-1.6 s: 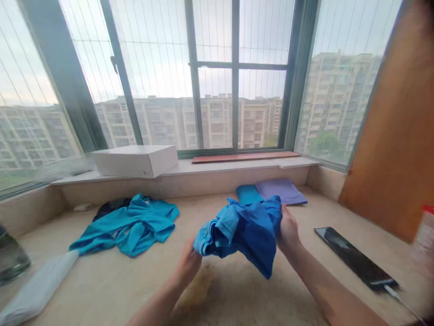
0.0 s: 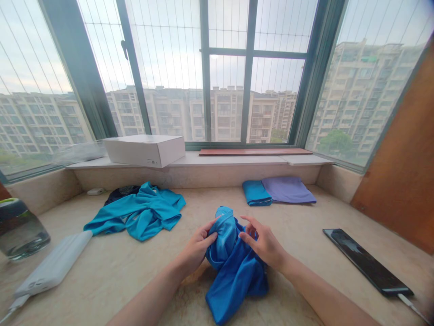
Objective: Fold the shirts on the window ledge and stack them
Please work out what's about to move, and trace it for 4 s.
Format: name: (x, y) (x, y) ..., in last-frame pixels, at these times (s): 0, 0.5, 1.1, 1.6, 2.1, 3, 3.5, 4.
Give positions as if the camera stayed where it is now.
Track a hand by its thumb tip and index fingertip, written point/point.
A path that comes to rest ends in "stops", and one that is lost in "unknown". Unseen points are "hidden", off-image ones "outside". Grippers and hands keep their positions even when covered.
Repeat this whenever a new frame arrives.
blue gradient shirt with white lettering: (234, 264) (230, 216) (239, 224) (219, 236) (131, 201) stops
teal T-shirt: (256, 192) (256, 192) (256, 192) (256, 192) (256, 192) (226, 236) (214, 241) (229, 246)
left hand: (222, 234)/(226, 220) (182, 210)/(180, 202) (209, 225)/(210, 208) (219, 235)/(220, 230) (186, 203)/(186, 199) (231, 250)/(223, 217) (215, 221)/(220, 219) (217, 224)/(226, 231)
right hand: (241, 234)/(239, 220) (287, 198)/(282, 199) (256, 218)/(253, 217) (233, 257)/(221, 248) (250, 217)/(245, 211) (235, 221)/(237, 233) (235, 237)/(231, 222) (251, 212)/(247, 207)

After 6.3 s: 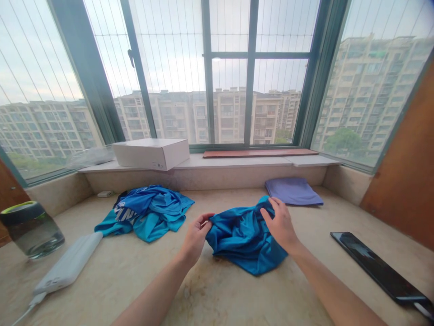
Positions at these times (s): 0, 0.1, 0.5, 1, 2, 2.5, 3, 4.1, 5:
teal T-shirt: (245, 237) (245, 241) (233, 231) (233, 225) (163, 195) (131, 209) stops
lavender shirt: (294, 191) (294, 191) (294, 191) (294, 191) (294, 191) (295, 189) (242, 224) (231, 216) (226, 247)
left hand: (214, 221)/(214, 215) (215, 221)/(215, 216) (196, 208)/(192, 203) (195, 211)/(194, 202) (177, 202)/(180, 202) (205, 210)/(205, 211) (231, 240)/(228, 221) (195, 209)/(203, 214) (234, 249)/(233, 222)
right hand: (263, 208)/(266, 199) (243, 230)/(242, 209) (260, 213)/(256, 213) (262, 215)/(263, 205) (263, 205)/(261, 197) (269, 196)/(271, 191) (248, 206)/(244, 214) (250, 226)/(249, 210) (249, 252)/(241, 257)

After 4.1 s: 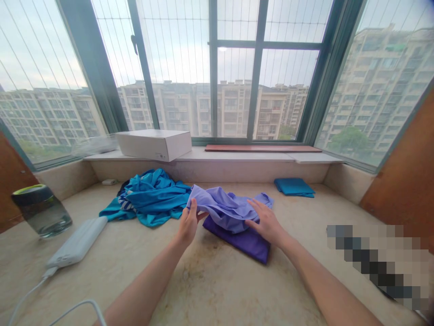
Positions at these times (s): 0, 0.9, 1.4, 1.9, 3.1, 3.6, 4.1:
lavender shirt: (229, 207) (224, 235) (181, 209) (145, 187) stops
dark purple printed shirt: (243, 242) (243, 242) (243, 242) (246, 223) (241, 233) (228, 235) (227, 234)
left hand: (195, 199)/(202, 204) (231, 238)/(231, 213) unknown
right hand: (248, 218)/(248, 203) (246, 240)/(237, 245) (246, 232)/(244, 219) (257, 215)/(254, 214) (247, 213)/(242, 213) (218, 300)/(206, 290) (244, 223)/(241, 225)

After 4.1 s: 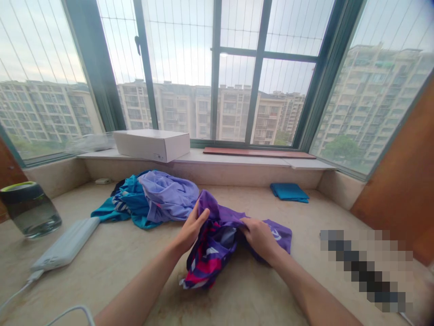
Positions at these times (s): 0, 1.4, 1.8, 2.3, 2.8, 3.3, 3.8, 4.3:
dark purple printed shirt: (224, 237) (179, 195) (174, 201) stops
teal T-shirt with white logos: (290, 192) hidden (255, 202) (222, 232) (224, 245) (230, 235) (231, 236) (240, 241)
left hand: (206, 208)/(206, 197) (180, 206)/(176, 188) (213, 223)/(214, 200) (218, 214)/(218, 212) (219, 225)/(218, 219) (221, 227)/(222, 225) (217, 221)/(220, 224) (202, 205)/(208, 219)

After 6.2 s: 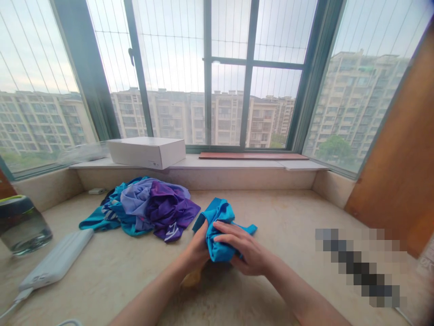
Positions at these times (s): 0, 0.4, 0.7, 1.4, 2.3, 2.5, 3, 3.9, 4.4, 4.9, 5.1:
teal T-shirt with white logos: (221, 229) (183, 183) (162, 193) (162, 193) (162, 193) (162, 193) (162, 193) (162, 193) (168, 193) (206, 220) (205, 211)
left hand: (224, 245)/(221, 221) (178, 180)/(175, 175) (180, 194)/(174, 182) (218, 232)/(213, 243) (219, 240)/(212, 253) (217, 240)/(210, 252) (217, 240)/(210, 252) (177, 209)/(178, 196) (173, 205)/(172, 196) (233, 270)/(249, 250) (221, 248)/(235, 229)
right hand: (229, 251)/(216, 235) (240, 231)/(232, 218) (236, 236)/(227, 224) (236, 234)/(229, 229) (236, 230)/(230, 230) (236, 231)/(230, 230) (236, 231)/(230, 231) (236, 231)/(230, 232) (235, 233)/(228, 233) (228, 238)/(222, 239) (236, 226)/(228, 228)

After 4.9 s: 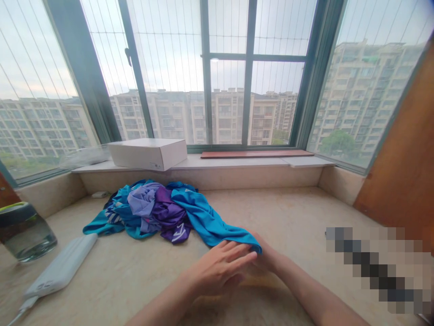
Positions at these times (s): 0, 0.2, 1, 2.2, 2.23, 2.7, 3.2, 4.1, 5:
teal T-shirt with white logos: (210, 223) (209, 214) (246, 222) (248, 250) (241, 234) (264, 167) (250, 242) (248, 276) (248, 276)
left hand: (240, 274)/(257, 253) (227, 251)/(241, 231) (193, 211)/(197, 209) (177, 201)/(182, 198) (181, 187)/(185, 185) (180, 179)/(182, 171) (202, 287)/(203, 281) (229, 224)/(226, 212) (204, 205)/(196, 201)
right hand: (234, 240)/(228, 241) (243, 228)/(234, 230) (298, 193)/(292, 203) (303, 205)/(294, 205) (303, 205)/(294, 205) (341, 164)/(335, 155) (342, 277)/(319, 256) (248, 222)/(249, 211) (246, 198)/(250, 193)

